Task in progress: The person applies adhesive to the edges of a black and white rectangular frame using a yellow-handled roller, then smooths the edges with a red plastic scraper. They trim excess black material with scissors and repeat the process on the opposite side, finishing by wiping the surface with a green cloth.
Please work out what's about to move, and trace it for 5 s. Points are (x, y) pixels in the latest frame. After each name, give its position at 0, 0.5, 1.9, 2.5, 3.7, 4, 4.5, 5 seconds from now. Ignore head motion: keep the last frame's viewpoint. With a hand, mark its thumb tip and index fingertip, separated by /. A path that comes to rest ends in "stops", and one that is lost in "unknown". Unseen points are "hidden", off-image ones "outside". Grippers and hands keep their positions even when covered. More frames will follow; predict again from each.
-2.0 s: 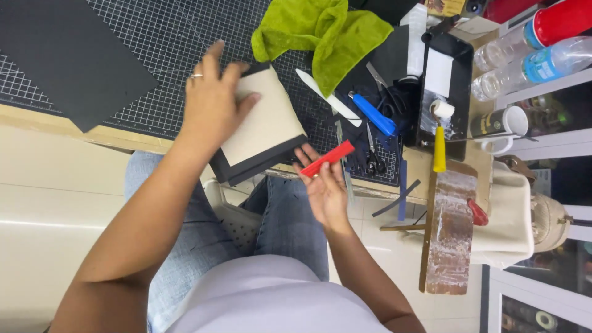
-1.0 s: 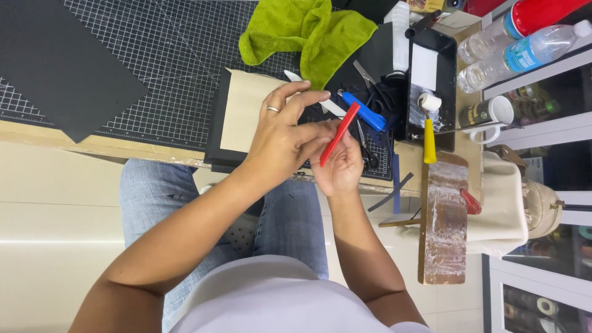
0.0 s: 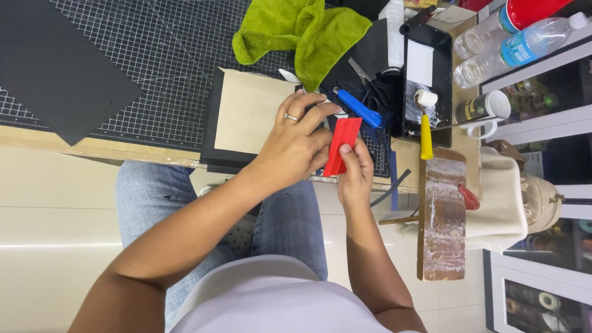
black box with cream lining: (250, 118) (250, 118) (250, 124) (249, 123) (246, 133) (241, 131) (241, 138) (239, 139)
red plastic scraper: (342, 146) (392, 146) (275, 78) (286, 76) (261, 95) (257, 84) (253, 104) (238, 106)
left hand: (329, 145)/(326, 142) (350, 191)/(335, 191) (271, 102)/(261, 73) (271, 100)/(258, 75) (273, 154)/(270, 131) (281, 173)/(271, 136) (269, 188)/(272, 150) (270, 187)/(271, 150)
right hand: (345, 148)/(340, 141) (398, 148)/(397, 137) (292, 90)/(278, 72) (307, 84)/(290, 69) (276, 103)/(262, 92) (281, 92)/(263, 80) (273, 115)/(256, 103) (259, 111)/(242, 103)

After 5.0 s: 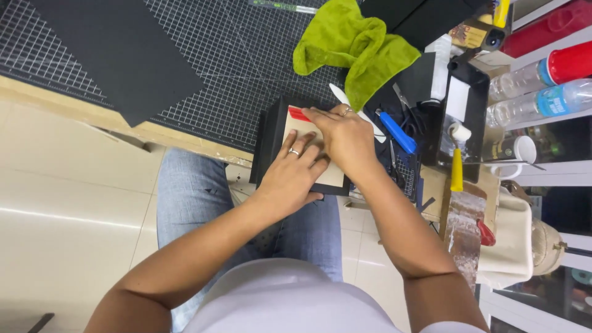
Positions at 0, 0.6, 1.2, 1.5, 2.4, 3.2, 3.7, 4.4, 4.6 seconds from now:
black box with cream lining: (303, 148) (303, 149) (304, 148) (307, 146) (311, 145) (311, 143) (299, 109) (299, 108) (297, 117)
red plastic scraper: (302, 115) (293, 101) (295, 124) (319, 123) (352, 113) (365, 121) (345, 108) (348, 141) (364, 160)
green cloth: (355, 48) (355, 48) (355, 48) (355, 48) (355, 48) (355, 48) (358, 50) (352, 65) (348, 74)
left hand: (318, 196)/(326, 161) (318, 194)/(326, 161) (319, 198)/(327, 161) (317, 197)/(329, 158) (318, 194)/(330, 156) (318, 193)/(330, 156) (258, 105)/(278, 100) (301, 78)/(292, 53) (306, 87)/(302, 63)
right hand: (321, 123)/(305, 113) (312, 112)/(296, 97) (319, 125)/(301, 120) (335, 128)/(320, 122) (373, 121)/(359, 113) (377, 130)/(375, 119) (357, 90)/(365, 89) (348, 116)/(346, 114) (348, 137)/(352, 138)

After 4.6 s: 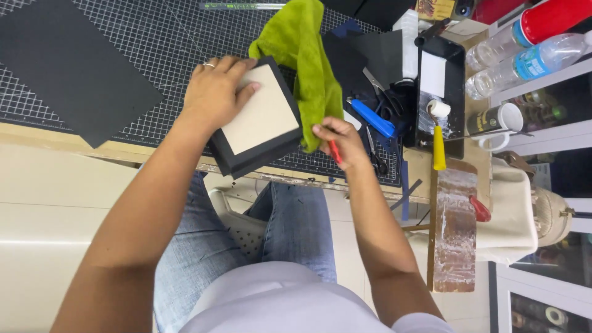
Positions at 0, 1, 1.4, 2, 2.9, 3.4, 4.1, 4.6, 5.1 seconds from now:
black box with cream lining: (256, 116) (253, 121) (248, 131) (250, 131) (253, 132) stops
red plastic scraper: (334, 151) (299, 85) (336, 89) (289, 82) (290, 141) (289, 152) (293, 109) (300, 112) (298, 125)
green cloth: (303, 65) (286, 48) (298, 51) (317, 57) stops
left hand: (258, 84)/(253, 60) (265, 81)/(252, 70) (267, 95)/(263, 79) (267, 92)/(264, 74) (271, 94)/(269, 78) stops
right hand: (315, 129)/(319, 130) (273, 66)/(274, 64) (337, 52)/(354, 52) (293, 88)/(289, 69) (297, 147)/(292, 129) (298, 157)/(292, 142) (299, 113)/(296, 96) (305, 118)/(307, 101) (305, 132)/(303, 111)

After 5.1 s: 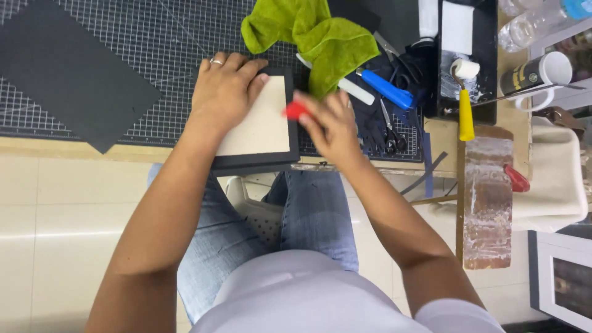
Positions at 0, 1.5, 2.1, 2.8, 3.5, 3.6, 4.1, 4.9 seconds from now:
red plastic scraper: (296, 111) (305, 82) (298, 40) (277, 35) (275, 52) (274, 49) (285, 106) (310, 100)
left hand: (266, 77)/(264, 60) (253, 68)/(246, 51) (253, 68)/(246, 51) (251, 69)/(245, 53) (253, 69)/(247, 54) (253, 69)/(246, 54) (253, 69)/(246, 54) (200, 123)/(193, 114)
right hand: (304, 118)/(299, 95) (298, 82)/(308, 79) (295, 45)/(300, 47) (291, 44)/(282, 22) (291, 61)/(278, 46) (294, 55)/(277, 43) (315, 106)/(289, 98) (297, 90)/(302, 80)

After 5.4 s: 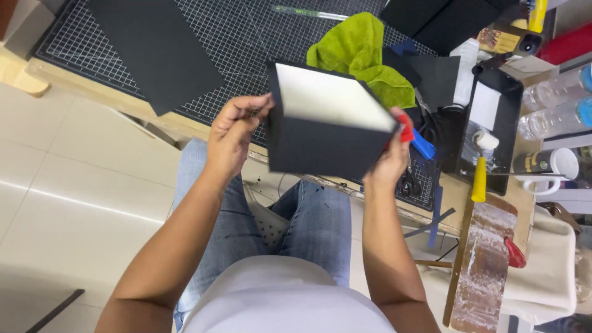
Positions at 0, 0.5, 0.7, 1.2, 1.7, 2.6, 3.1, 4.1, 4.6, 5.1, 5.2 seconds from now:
black box with cream lining: (328, 120) (310, 135) (310, 135) (309, 132) (310, 134) (308, 131) (308, 134) (306, 135) (281, 141) (275, 121) (275, 121)
red plastic scraper: (404, 128) (384, 144) (368, 142) (360, 144) stops
small black-handled scissors: (409, 179) (409, 179) (409, 179) (403, 157) (412, 171) (442, 181) (321, 98) (322, 76) (359, 134) (370, 144) (363, 144)
left hand: (255, 120)/(264, 98) (264, 88)/(266, 76) (284, 89)/(293, 71) (286, 81)/(293, 73) (280, 90)/(276, 80) (283, 84)/(286, 76) (282, 86)/(281, 80) (282, 94)/(269, 65) (301, 107)/(334, 71) (331, 155)/(313, 132) (325, 154)/(313, 146)
right hand: (404, 127)/(399, 113) (373, 140)/(376, 131) (358, 153)/(370, 125) (398, 150)/(402, 145) (426, 174)/(433, 175) (440, 198)/(445, 195) (329, 116)/(342, 106) (323, 96)/(340, 88) (346, 153)/(348, 154) (356, 158)/(364, 163) (349, 159)/(359, 163)

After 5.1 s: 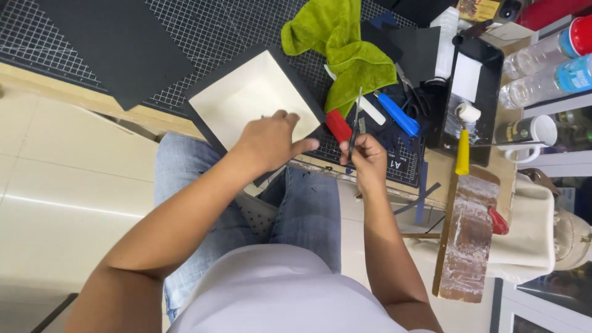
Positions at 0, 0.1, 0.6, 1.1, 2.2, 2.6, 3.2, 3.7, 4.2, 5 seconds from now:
black box with cream lining: (253, 111) (254, 111) (246, 105) (242, 113) (252, 114) (279, 139) (285, 137) (304, 125) stops
small black-handled scissors: (355, 128) (347, 128) (314, 134) (311, 134) (396, 126) (397, 146) stops
thin dark paintbrush: (513, 144) (513, 144) (513, 144) (513, 144) (513, 144) (513, 144) (513, 144) (543, 130) (489, 98) (327, 113)
left hand: (314, 142)/(294, 120) (308, 142)/(295, 134) (277, 134)/(282, 134) (267, 129)/(267, 141) (295, 152)/(297, 155) (338, 117)/(325, 103) (261, 93)/(253, 60) (269, 92)/(266, 72) (272, 89)/(269, 74) (268, 98)/(261, 76)
right hand: (341, 144)/(349, 148) (334, 145)/(344, 148) (322, 161)/(329, 143) (318, 162)/(332, 138) (380, 138)/(402, 149) (399, 157)/(403, 152) (495, 137)/(498, 144) (549, 123)/(541, 120) (489, 92)/(479, 97) (316, 109)/(308, 103)

